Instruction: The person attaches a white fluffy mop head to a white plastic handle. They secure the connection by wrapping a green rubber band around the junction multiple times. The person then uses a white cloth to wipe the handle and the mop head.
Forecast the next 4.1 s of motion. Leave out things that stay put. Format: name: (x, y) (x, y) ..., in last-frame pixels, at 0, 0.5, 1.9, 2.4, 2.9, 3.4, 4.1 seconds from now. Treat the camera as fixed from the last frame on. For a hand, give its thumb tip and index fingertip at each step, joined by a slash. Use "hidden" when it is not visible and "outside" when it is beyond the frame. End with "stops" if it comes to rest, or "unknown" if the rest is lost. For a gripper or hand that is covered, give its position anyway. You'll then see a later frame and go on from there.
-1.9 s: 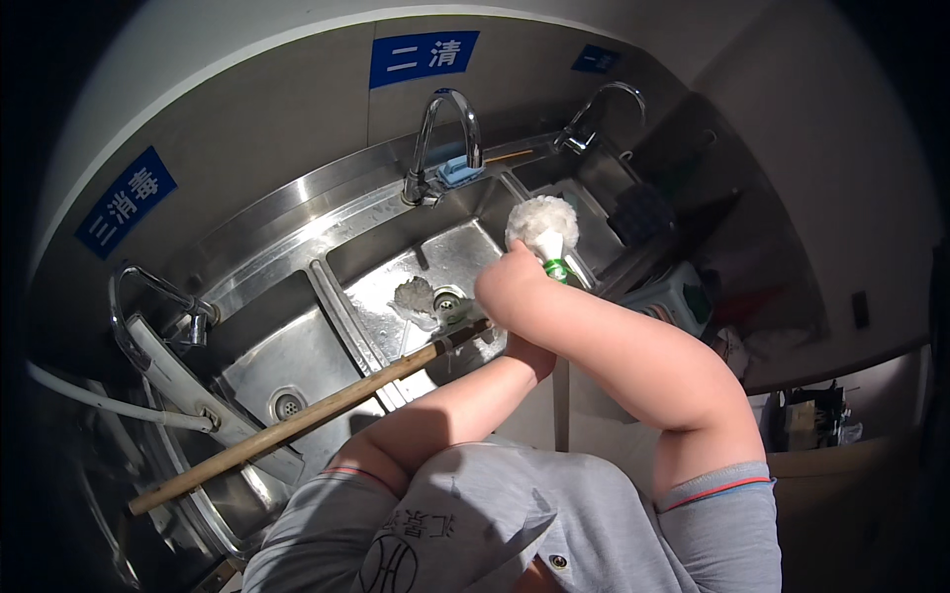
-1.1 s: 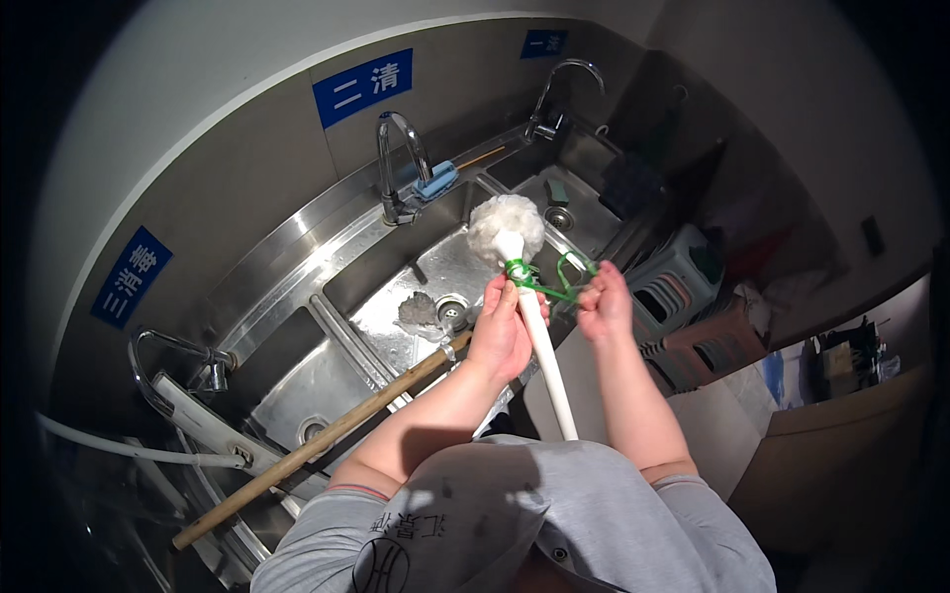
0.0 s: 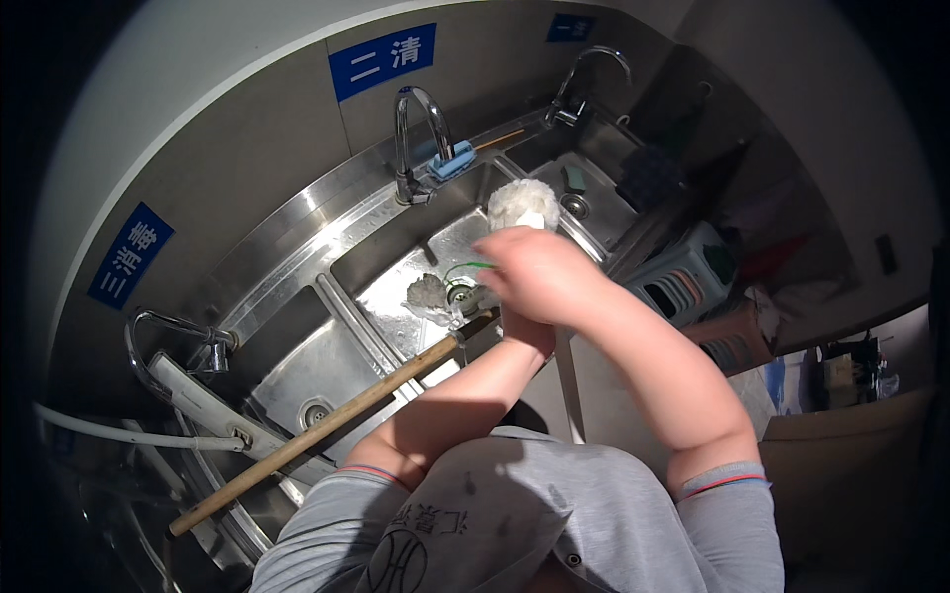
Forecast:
white fluffy mop with white plastic handle: (527, 218) (516, 226) (545, 302) (533, 296) (505, 277) (505, 299) (487, 305)
green band: (472, 267) (496, 261) (525, 275) (516, 267) (490, 250) (467, 274) (473, 232)
left hand: (526, 263)/(539, 255) (528, 274)/(525, 259) (530, 292)/(549, 291) (516, 284)/(534, 285) (481, 261)/(493, 259) (498, 281)/(500, 276) (489, 284)/(482, 284)
right hand: (509, 267)/(504, 251) (527, 250)/(521, 271) (560, 244)/(559, 265) (525, 275)/(509, 286) (524, 337)/(524, 342) (510, 337)/(517, 338) (504, 281)/(510, 261)

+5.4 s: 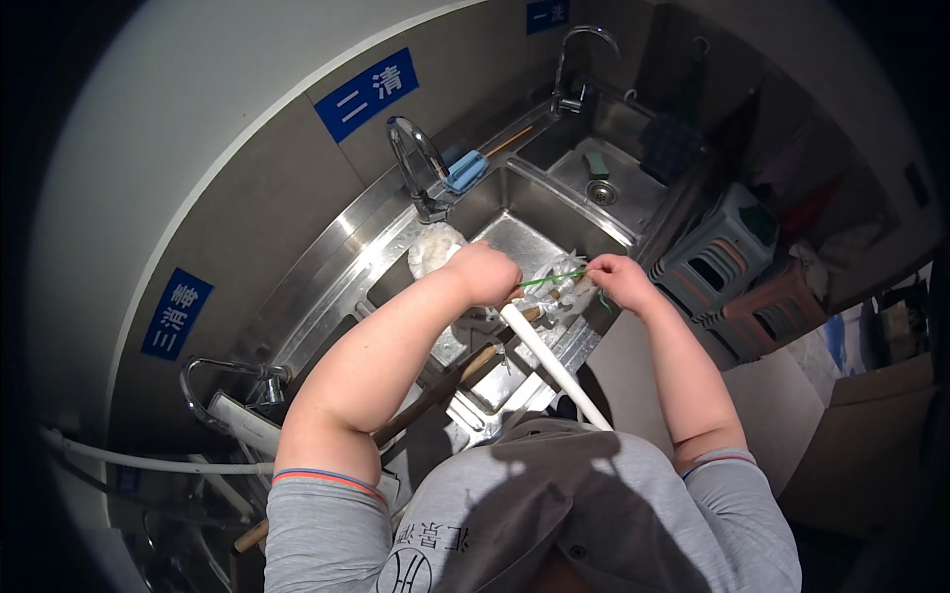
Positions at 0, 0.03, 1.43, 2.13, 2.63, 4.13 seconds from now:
green band: (549, 279) (550, 279) (551, 287) (572, 287) (588, 284) hidden
right hand: (589, 276)/(588, 274) (596, 273)/(595, 273) (612, 261)/(613, 256) (660, 271)/(663, 272) (688, 244)/(688, 250) (497, 329)/(505, 300)

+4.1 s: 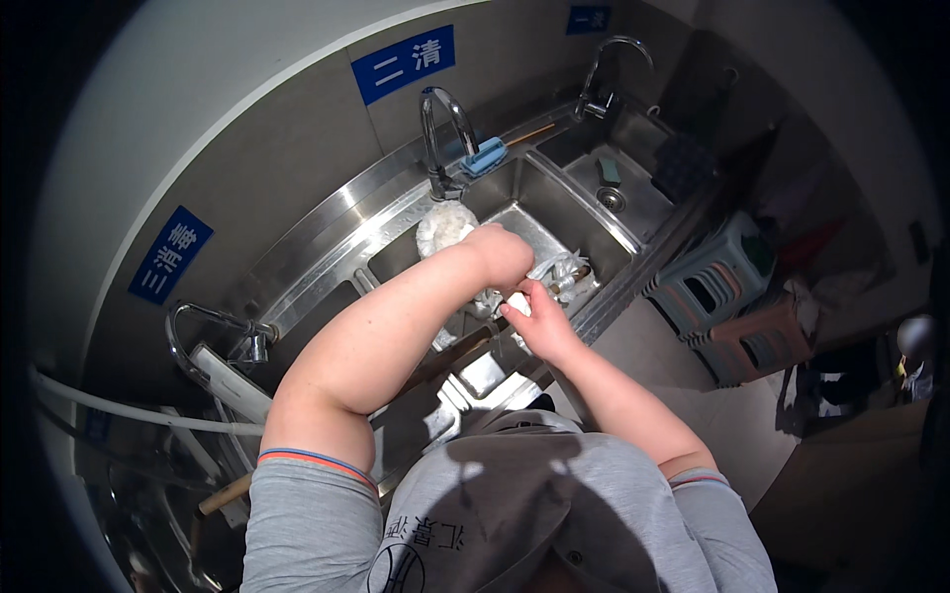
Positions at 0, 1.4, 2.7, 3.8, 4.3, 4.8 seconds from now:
white fluffy mop with white plastic handle: (518, 302) (512, 297) (506, 315) (512, 321) (505, 315) (515, 305)
left hand: (523, 286)/(507, 276) (502, 280)/(508, 290) (494, 296)/(496, 309) (498, 300)/(507, 304) (485, 285)/(491, 293) (501, 266)/(507, 276)
right hand: (503, 311)/(512, 284) (504, 312)/(525, 280) (674, 324)/(677, 310) (624, 368)/(622, 355) (693, 438)/(692, 430) (781, 382)/(784, 378)

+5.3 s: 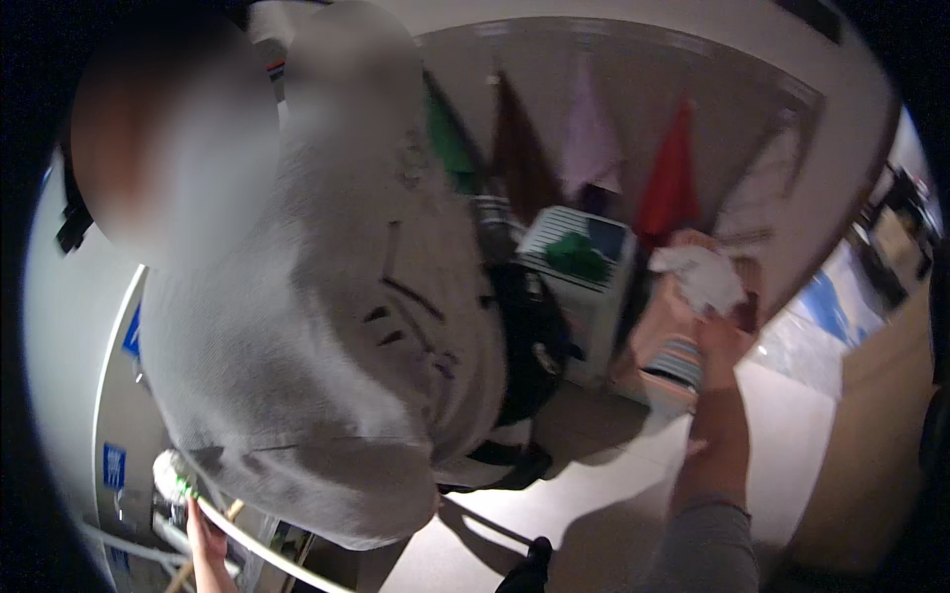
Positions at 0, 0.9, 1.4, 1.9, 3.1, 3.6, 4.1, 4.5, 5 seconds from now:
white fluffy mop with white plastic handle: (215, 516) (235, 510) (163, 494) (183, 487) (188, 478) (174, 450) (184, 452) (182, 460) (184, 464)
green band: (188, 494) (210, 491) (199, 492) (188, 494) (175, 457) (178, 455) (181, 441) (175, 448) (177, 451)
white cloth: (702, 274) (356, 592) (199, 540) (201, 502) (198, 517) (176, 487) (180, 490) (172, 488) (171, 487)
left hand: (187, 495)/(201, 494) (216, 499)/(230, 500) (184, 520)/(182, 516) (191, 504)/(197, 498) (179, 471)/(189, 474) (180, 467)/(192, 471) (213, 533)/(220, 521) (152, 479)/(150, 471) (180, 477)/(203, 465)
right hand: (699, 324)/(709, 309) outside/(417, 585) (185, 504)/(186, 489) (196, 479)/(203, 488) (212, 526)/(213, 488) (189, 490)/(192, 457) (194, 485)/(196, 463) (188, 474)/(191, 471) (190, 486)/(192, 469)

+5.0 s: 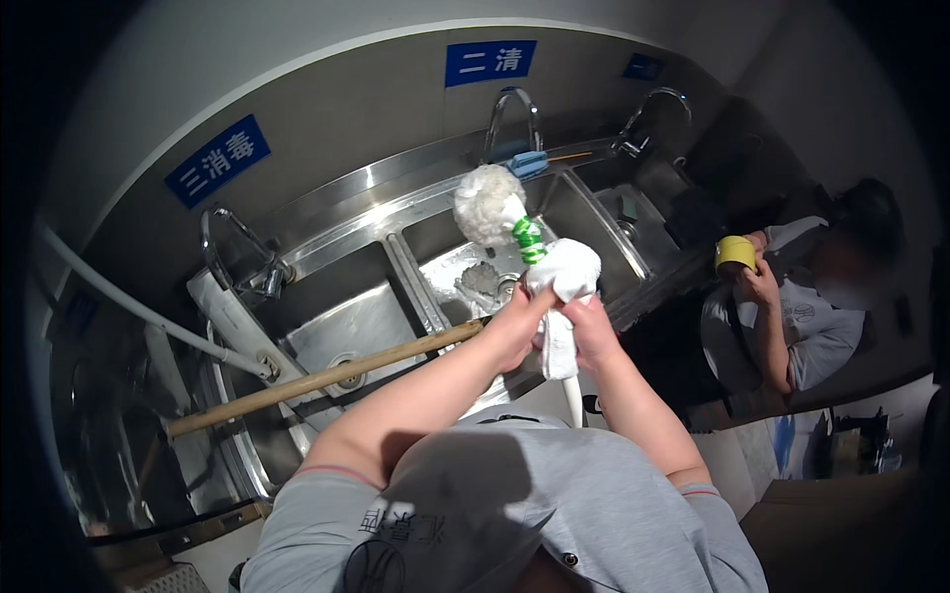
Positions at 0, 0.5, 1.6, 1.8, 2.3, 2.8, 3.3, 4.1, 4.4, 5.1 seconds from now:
white fluffy mop with white plastic handle: (534, 264) (526, 265) (527, 268) (530, 273) (548, 268) (545, 281) (549, 264) (550, 267) (546, 263) (553, 252)
green band: (528, 242) (519, 241) (510, 227) (511, 221) (529, 216) (525, 225) (538, 222) (537, 215) (533, 221) (526, 217)
white cloth: (561, 294) (562, 295) (540, 332) (557, 327) (471, 383) stops
left hand: (557, 283)/(551, 278) (553, 275)/(550, 271) (498, 311)/(500, 298) (552, 378)/(549, 348) (427, 404)/(431, 388) (535, 295)/(535, 266) (466, 278)/(472, 270) (540, 274)/(549, 265) (489, 307)/(490, 297) (462, 321)/(479, 296)
right hand: (559, 300)/(553, 278) (539, 360)/(563, 311) (550, 375)/(547, 369) (549, 375)/(551, 366) (561, 375)/(563, 363) (557, 379)/(561, 373) (566, 373)/(569, 368) (566, 371)/(570, 366) (565, 370)/(568, 363) (573, 361)/(580, 357)

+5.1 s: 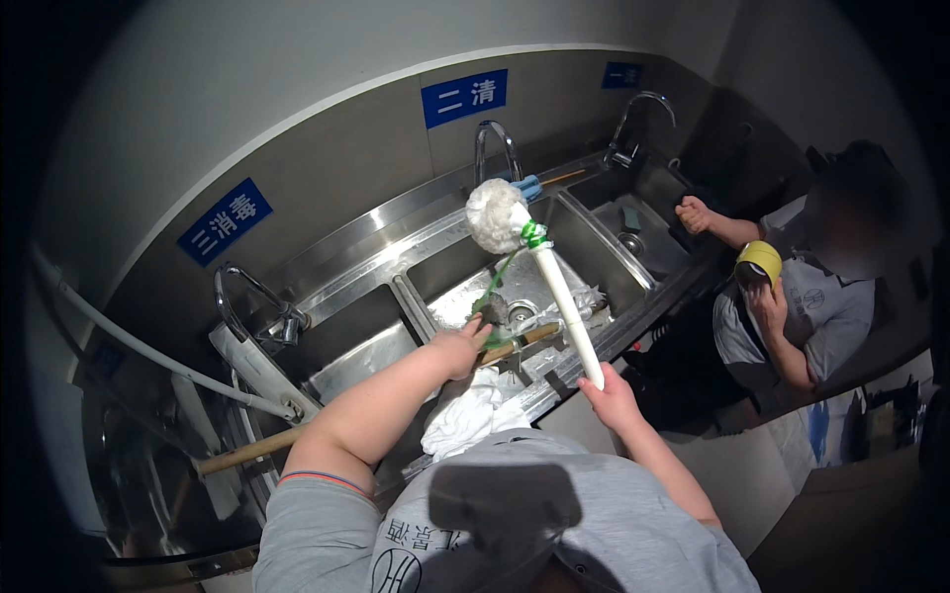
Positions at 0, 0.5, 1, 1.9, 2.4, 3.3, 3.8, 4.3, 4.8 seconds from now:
white fluffy mop with white plastic handle: (552, 277) (552, 280) (553, 279) (522, 320) (538, 328) (542, 317) (497, 295) (490, 296) (481, 303)
green band: (522, 246) (529, 242) (535, 240) (514, 258) (522, 277) (564, 160) (566, 236) (571, 213) (585, 207)
left hand: (470, 352)/(486, 327) (483, 282)/(486, 282) (474, 269)/(461, 268) (528, 304)/(525, 303) (538, 312)/(539, 298) (549, 310)/(554, 303) (517, 284)/(513, 291) (504, 297)/(501, 287) (488, 300)/(490, 292)
right hand: (581, 382)/(588, 377) (579, 384)/(590, 379) (582, 385)/(594, 376) (553, 208)/(548, 199) (535, 276)/(525, 262) (602, 73)/(593, 59) (679, 196)/(680, 195) (715, 143)/(713, 137) (753, 130)/(754, 122)

